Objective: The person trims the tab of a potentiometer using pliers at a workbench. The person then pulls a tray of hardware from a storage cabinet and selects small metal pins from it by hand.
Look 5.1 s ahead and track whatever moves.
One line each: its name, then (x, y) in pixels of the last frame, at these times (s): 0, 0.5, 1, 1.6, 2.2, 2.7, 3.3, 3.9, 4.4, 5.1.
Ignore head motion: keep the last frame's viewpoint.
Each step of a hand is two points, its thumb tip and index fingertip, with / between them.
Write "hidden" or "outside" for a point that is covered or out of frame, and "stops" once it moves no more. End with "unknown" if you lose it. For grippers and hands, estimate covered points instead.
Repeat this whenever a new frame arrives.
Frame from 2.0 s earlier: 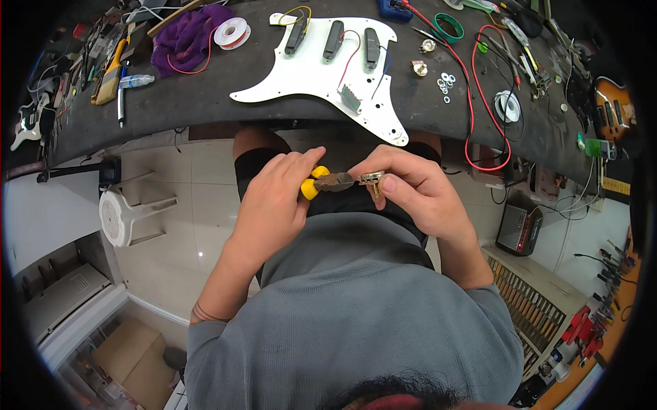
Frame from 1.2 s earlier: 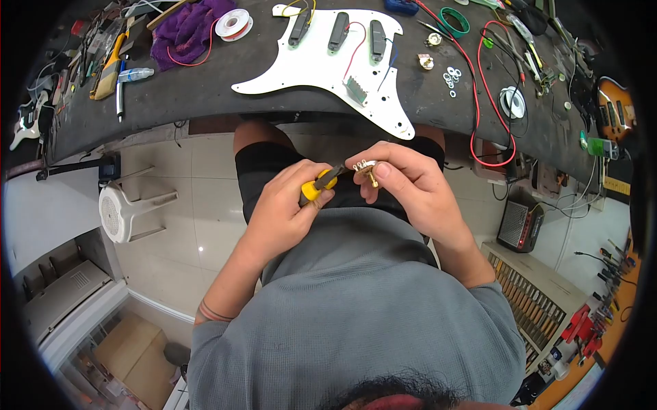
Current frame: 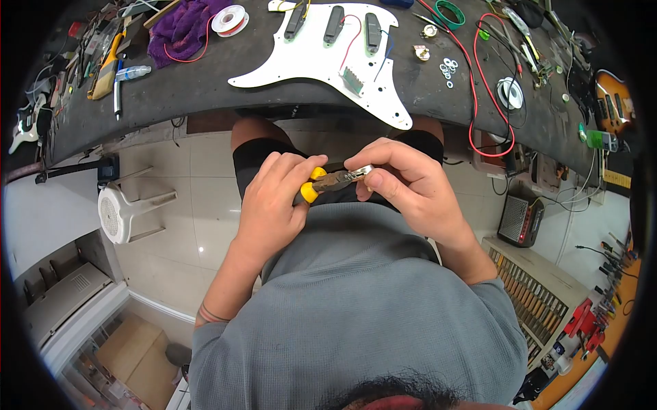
yellow-handled pliers: (322, 183) (308, 179) (283, 174) (127, 184) (164, 135) (184, 42) (183, 44) (183, 45) (182, 43) (180, 49)
metal potentiometer: (360, 172) (339, 164) (312, 164) (344, 160) (431, 32) stops
metal potentiometer: (422, 52) (422, 52) (422, 52) (422, 52) (422, 52) (422, 52) (415, 58) (419, 76) (413, 79) (407, 67)
left hand: (303, 191)/(320, 160) (325, 186)/(312, 171) (309, 168)/(300, 164) (114, 176)/(122, 147) (167, 136)/(177, 128) (190, 45)/(173, 38) (186, 47)/(171, 41) (185, 47)/(170, 42) (186, 48)/(171, 40) (263, 68)/(267, 52)
right hand: (367, 175)/(349, 167) (345, 165)/(330, 158) (321, 168)/(304, 160) (345, 179)/(340, 142) (437, 38)/(435, 21) (433, 27)/(427, 11) (415, 66)/(423, 51) (424, 88)/(431, 67) (420, 92)/(428, 77) (411, 79)/(421, 68)

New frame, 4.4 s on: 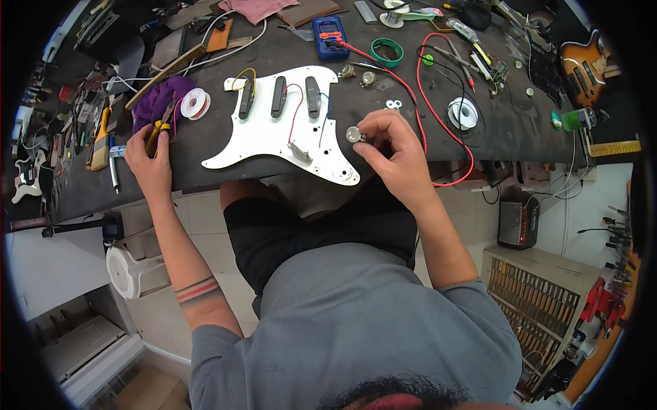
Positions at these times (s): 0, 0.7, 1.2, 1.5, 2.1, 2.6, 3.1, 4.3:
metal potentiometer: (354, 134) (346, 125) (315, 125) (345, 106) (359, 108) stops
left hand: (163, 133)/(150, 126) (220, 159)/(219, 147) (301, 136)/(306, 122) (334, 112)/(334, 104) (353, 109)/(357, 101) (199, 141)/(199, 130) (178, 142)/(172, 134) (175, 147)/(174, 140)
right hand: (359, 148)/(363, 131) (346, 140)/(355, 126) (312, 137)/(320, 118) (362, 134)/(365, 118) (377, 140)/(378, 128) (520, 122)/(523, 117) (505, 62)/(506, 62) (480, 70)/(482, 59)

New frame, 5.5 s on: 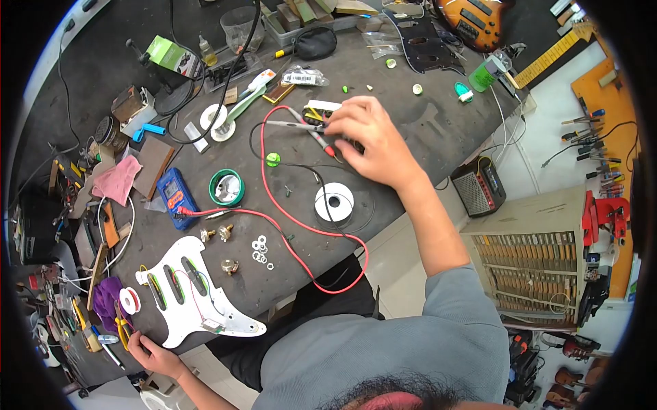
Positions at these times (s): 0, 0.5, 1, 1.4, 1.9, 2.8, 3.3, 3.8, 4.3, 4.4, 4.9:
wiring harness with white pickups: (326, 119) (335, 127) (335, 127) (335, 127) (336, 131) (344, 105) stops
small plastic bag with barcode label: (303, 77) (303, 77) (319, 63) (334, 64) stops
right hand: (343, 144)/(334, 133) (353, 109)/(348, 99) (328, 67)/(327, 57) (341, 66)/(342, 55) (310, 124)/(312, 98) (348, 69)/(345, 68) (311, 107)/(295, 98) unknown

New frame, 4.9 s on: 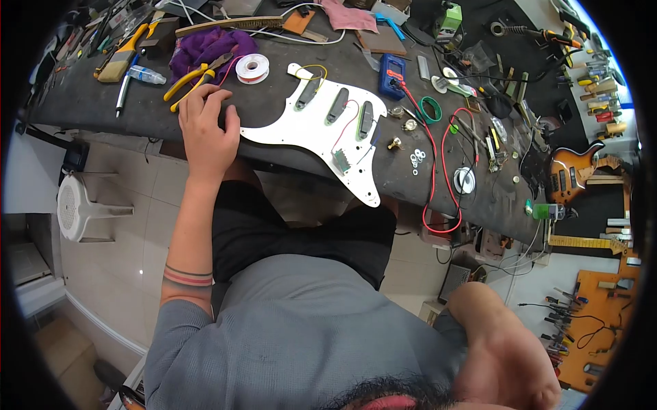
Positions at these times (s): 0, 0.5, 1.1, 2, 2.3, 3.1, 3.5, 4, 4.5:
clear drawer with green disc and white polishing wheels: hidden hidden (509, 379) (486, 364) (484, 376) (484, 363) (484, 364) (476, 376) (483, 380)
left hand: (230, 107)/(227, 93) (229, 103)/(227, 88) (446, 314)/(460, 310) (430, 353)/(434, 351) stops

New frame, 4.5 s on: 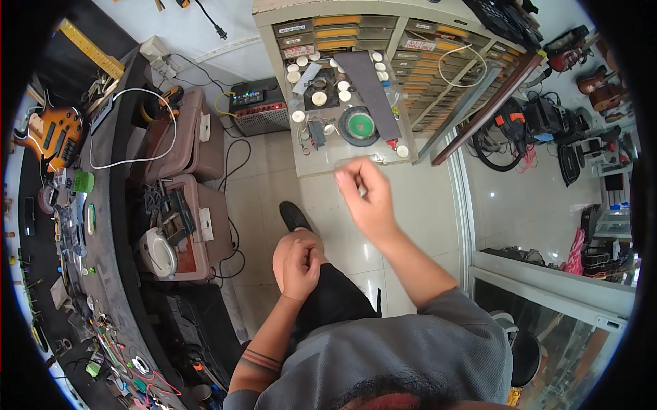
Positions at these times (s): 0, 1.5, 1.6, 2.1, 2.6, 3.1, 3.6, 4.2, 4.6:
clear drawer with green disc and white polishing wheels: (347, 113) (347, 113) (347, 113) (347, 113) (343, 111) (333, 57) stops
clear hardware tray with blue tin: hidden hidden hidden hidden hidden (335, 67) (339, 93) (342, 112) (338, 111)
small metal pin with white tip: hidden (337, 175) (337, 179) (347, 184) (354, 165) hidden hidden (342, 165) hidden
right hand: (339, 171)/(341, 184) (335, 177)/(341, 170) (336, 177)/(342, 173) (345, 191)/(347, 175) (355, 169)/(350, 166) (329, 71)/(325, 70) (342, 121)/(337, 120) (350, 163)/(345, 162) (345, 162)/(339, 159)

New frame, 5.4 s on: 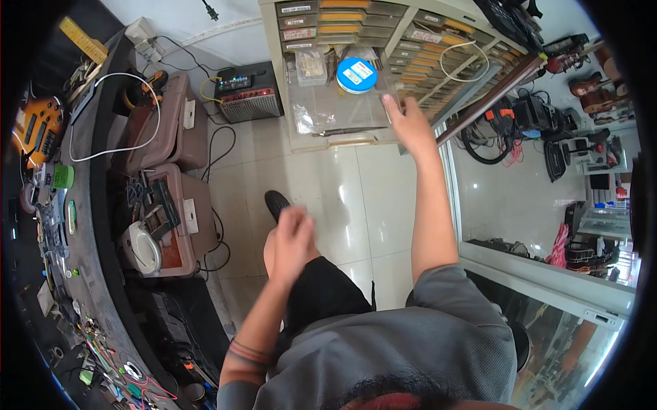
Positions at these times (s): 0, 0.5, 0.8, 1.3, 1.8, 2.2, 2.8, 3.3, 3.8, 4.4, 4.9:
clear hardware tray with blue tin: (342, 97) (348, 134) (340, 199) (268, 333) (254, 357) stops
small metal pin with white tip: hidden hidden hidden hidden hidden outside outside outside outside outside (250, 409)
left hand: (309, 222)/(305, 214) (304, 168)/(313, 169) (287, 250)/(294, 231) (234, 385)/(236, 373) outside outside/(225, 409) outside outside outside/(227, 409) outside/(226, 409) outside/(251, 407)
right hand: (387, 96)/(400, 106) (403, 150)/(400, 157) (408, 202)/(407, 210) (271, 309)/(284, 292) (218, 384)/(219, 376) outside (251, 403)/(249, 403) (249, 402)/(247, 400) (249, 396)/(245, 396) (248, 397)/(245, 397) (256, 409)/(252, 408)

